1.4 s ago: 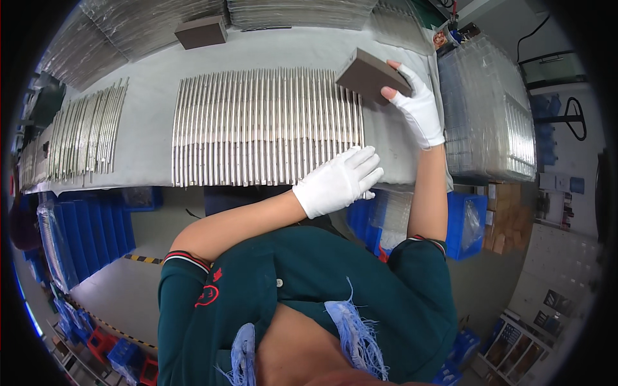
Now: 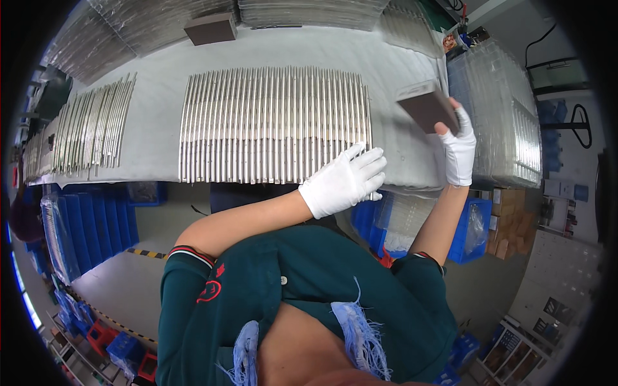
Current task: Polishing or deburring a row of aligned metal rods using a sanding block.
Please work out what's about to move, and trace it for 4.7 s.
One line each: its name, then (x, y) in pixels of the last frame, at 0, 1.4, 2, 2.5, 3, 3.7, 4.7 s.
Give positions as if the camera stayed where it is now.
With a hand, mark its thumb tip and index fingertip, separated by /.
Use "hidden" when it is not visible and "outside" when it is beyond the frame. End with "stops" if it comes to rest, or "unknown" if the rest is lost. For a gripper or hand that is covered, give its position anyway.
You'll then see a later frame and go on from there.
brown sanding block: (428, 107) (359, 55) (389, 111) (351, 63) (361, 84) (376, 114) (404, 54)
left hand: (373, 197)/(377, 175) (360, 188)/(375, 166) (368, 196)/(365, 179) (372, 196)/(378, 170) (369, 190)/(380, 167) (368, 193)/(379, 177) (315, 193)/(317, 140)
right hand: (428, 124)/(440, 100) (371, 65)/(377, 41) (399, 121)/(398, 93) (363, 70)/(365, 49) unknown

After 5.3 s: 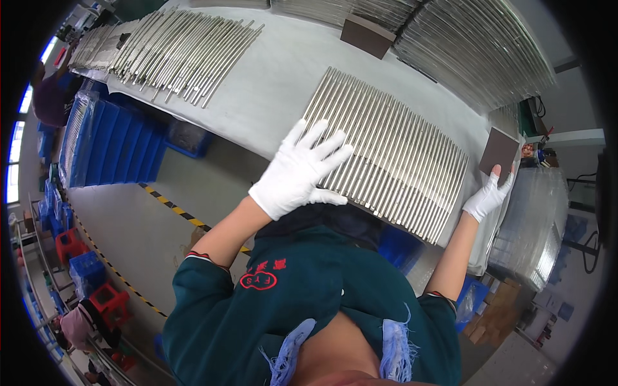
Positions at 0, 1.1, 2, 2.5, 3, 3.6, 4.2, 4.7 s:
brown sanding block: (499, 154) (489, 148) (325, 67) (377, 117) (359, 113) (497, 138) (498, 147) (497, 147)
left hand: (341, 203)/(351, 147) (322, 193)/(324, 133) (301, 183)/(324, 150) (309, 192)/(321, 158) (314, 193)/(323, 160) (307, 197)/(323, 154) (321, 181)/(309, 117) (355, 217)/(372, 155)
right hand: (498, 163)/(510, 164) (487, 158)/(503, 156) (336, 71)/(340, 53) (386, 135)/(393, 97) (370, 128)/(364, 93) (488, 147)/(511, 142) (489, 154)/(511, 157) (489, 155)/(508, 157)

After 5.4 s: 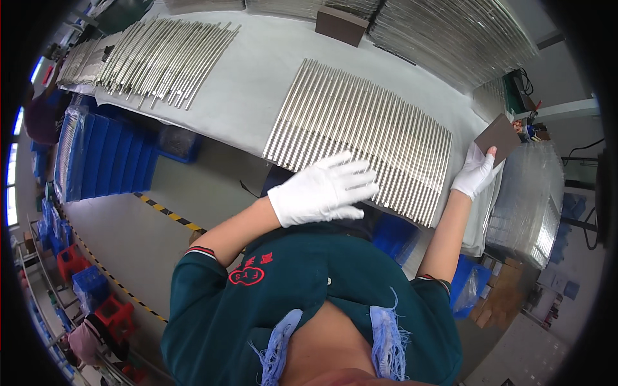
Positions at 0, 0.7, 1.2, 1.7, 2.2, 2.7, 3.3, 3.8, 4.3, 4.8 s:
brown sanding block: (497, 140) (386, 144) (338, 121) (350, 132) (364, 128) (300, 29) (337, 95) (325, 127) (343, 93) (312, 105)
left hand: (351, 215)/(369, 182) (309, 181)/(289, 110) (307, 154)/(277, 100) (310, 156)/(273, 100) (312, 157)/(273, 100) (290, 173)/(272, 117) (277, 166)/(287, 128) (280, 169)/(289, 140) (286, 171)/(292, 140) (287, 170)/(291, 141)
right hand: (493, 147)/(499, 144) (396, 156)/(408, 119) (345, 148)/(332, 118) (350, 155)/(340, 124) (366, 152)/(366, 108) (313, 26)/(302, 25) (336, 112)/(355, 71) (342, 118)/(365, 87) (346, 107)/(355, 70) (331, 123)/(307, 89)

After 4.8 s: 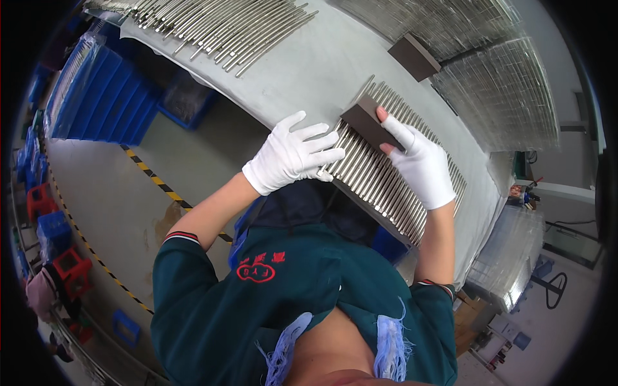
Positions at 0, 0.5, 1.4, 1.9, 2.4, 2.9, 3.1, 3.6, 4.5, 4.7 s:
brown sanding block: (372, 124) (362, 117) (425, 157) (498, 179) (502, 192) stops
row of metal rods: (396, 161) (396, 161) (389, 163) (397, 165) (398, 166) (396, 166) (389, 165) (387, 161) (383, 155) (392, 163)
left hand: (323, 177)/(340, 150) (324, 178)/(338, 153) (321, 189)/(334, 121) (324, 180)/(337, 131) (334, 191)/(345, 133) (372, 226)/(396, 178) (389, 240)/(419, 204) unknown
right hand: (385, 148)/(378, 110) (381, 139)/(367, 106) (428, 171)/(449, 146) (486, 181)/(503, 181) (495, 190)/(506, 194) (496, 193)/(504, 195) (501, 201)/(503, 196) stops

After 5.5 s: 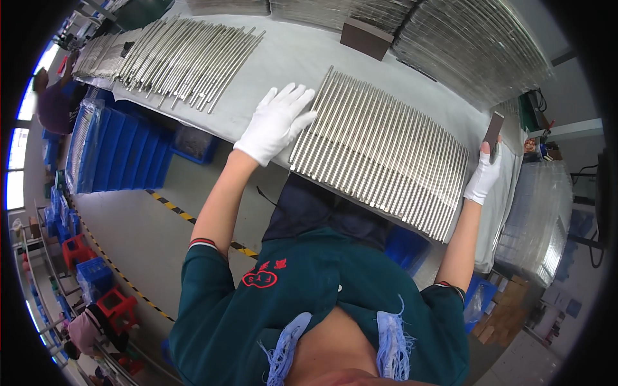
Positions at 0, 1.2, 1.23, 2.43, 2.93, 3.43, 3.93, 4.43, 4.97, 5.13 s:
brown sanding block: (492, 133) (493, 137) (493, 137) (491, 135) (493, 134) (501, 142) (508, 144) stops
row of metal rods: (382, 152) (384, 157) (382, 157) (380, 162) (375, 155) (382, 153) (376, 150) (368, 150) (373, 151) (374, 151)
left hand: (314, 117)/(310, 91) (359, 100)/(363, 71) (353, 97)/(357, 68) (410, 132)/(420, 102) (360, 108)/(368, 76) (391, 126)/(402, 95) (448, 163)/(463, 135) (398, 131)/(411, 101) (434, 156)/(446, 127) (419, 144)/(432, 115)
right hand: (484, 141)/(495, 136) (485, 142)/(496, 138) (485, 143)/(496, 138) (483, 140)/(494, 136) (486, 141)/(497, 136) (494, 146)/(501, 143) (505, 152)/(503, 145) (511, 158)/(505, 147) stops

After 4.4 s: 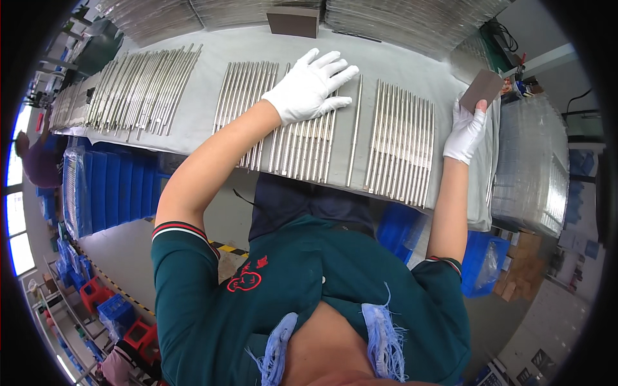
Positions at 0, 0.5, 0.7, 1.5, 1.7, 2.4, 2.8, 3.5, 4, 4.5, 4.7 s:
brown sanding block: (481, 91) (479, 93) (481, 91) (482, 89) (482, 90) (477, 88) (471, 85) (467, 84) stops
row of metal rods: (323, 129) (329, 129) (328, 129) (328, 127) (319, 125) (312, 124) (318, 125) (326, 126) (326, 126) (332, 123) (334, 125)
left hand: (350, 102)/(356, 68) (395, 118)/(402, 85) (375, 109)/(382, 76) (406, 134)/(413, 103) (424, 195)/(437, 159) (365, 215)/(380, 161) (386, 230)/(417, 195) (360, 217)/(384, 168) (307, 191)/(302, 130) (263, 146)/(239, 102) (275, 145)/(256, 103)
right hand: (484, 101)/(476, 93) (483, 101)/(475, 93) (485, 101)/(477, 92) (483, 99)/(475, 90) (483, 99)/(475, 91) (479, 97)/(471, 90) (473, 95)/(467, 89) (467, 94)/(463, 88) (463, 93)/(463, 86) stops

